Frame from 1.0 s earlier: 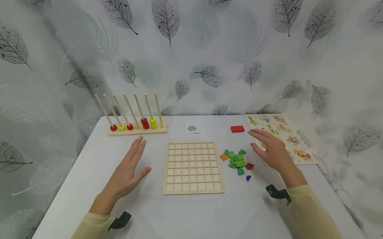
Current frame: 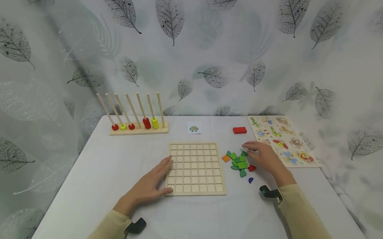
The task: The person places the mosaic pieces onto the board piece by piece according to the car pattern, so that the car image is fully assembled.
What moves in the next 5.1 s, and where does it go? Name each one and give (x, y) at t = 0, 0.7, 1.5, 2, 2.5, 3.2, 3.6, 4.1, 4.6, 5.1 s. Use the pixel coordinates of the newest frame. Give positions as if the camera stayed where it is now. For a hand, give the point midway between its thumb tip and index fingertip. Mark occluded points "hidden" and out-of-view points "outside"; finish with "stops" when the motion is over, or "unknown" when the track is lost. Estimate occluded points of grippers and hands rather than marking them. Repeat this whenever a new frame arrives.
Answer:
dark green quarter-circle tile: (244, 153) (244, 154) (248, 154) (247, 153) (242, 147) (229, 145) (223, 145) (216, 144) (207, 145) (199, 147)
right hand: (247, 150) (247, 155) (250, 154) (249, 154) (245, 149) (232, 147) (226, 147) (218, 147) (210, 147) (201, 149)

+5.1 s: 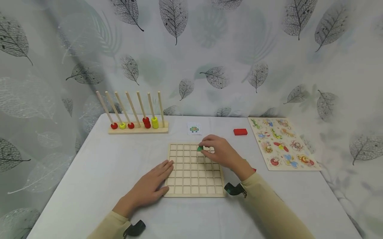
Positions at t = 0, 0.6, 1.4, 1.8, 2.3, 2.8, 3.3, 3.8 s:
dark green quarter-circle tile: (200, 149) (192, 149) (187, 157) stops
right hand: (202, 150) (193, 151) (187, 158) (187, 160) (187, 161) (188, 161) (192, 156) (205, 152)

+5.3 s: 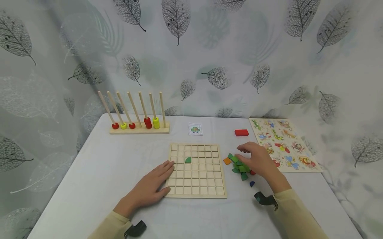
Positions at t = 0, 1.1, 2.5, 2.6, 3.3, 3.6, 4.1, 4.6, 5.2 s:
light green square tile: (235, 159) (235, 158) (220, 150) (218, 149) (208, 150) (205, 151) (199, 154) (196, 159) (194, 160)
right hand: (238, 153) (236, 159) (220, 151) (219, 151) (209, 152) (205, 153) (200, 156) (196, 159) (195, 161)

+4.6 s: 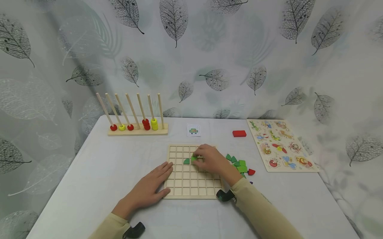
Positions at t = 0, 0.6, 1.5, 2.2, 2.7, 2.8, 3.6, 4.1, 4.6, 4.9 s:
right hand: (194, 160) (194, 162) (195, 159) (210, 151) (222, 148) (223, 148) (230, 156) stops

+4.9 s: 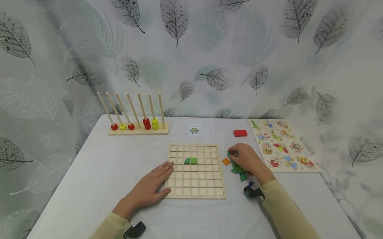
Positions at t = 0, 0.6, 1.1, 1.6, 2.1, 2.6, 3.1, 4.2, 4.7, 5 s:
dark green quarter-circle tile: (230, 153) (227, 150) (221, 151) (214, 151) (209, 153) (204, 156) (201, 160) stops
right hand: (231, 155) (227, 152) (221, 152) (215, 153) (210, 153) (205, 157) (201, 161) (200, 162) (203, 159) (206, 157)

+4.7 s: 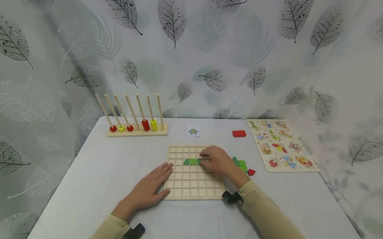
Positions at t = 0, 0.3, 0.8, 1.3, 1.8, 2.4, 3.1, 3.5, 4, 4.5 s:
dark green quarter-circle tile: (235, 160) (235, 160) (235, 160) (235, 160) (235, 160) (234, 159) (234, 157) (232, 157) (231, 157) (226, 155)
right hand: (202, 160) (205, 157) (216, 152) (226, 149) (234, 155) (233, 160) (232, 158) (233, 158) (232, 158) (228, 156)

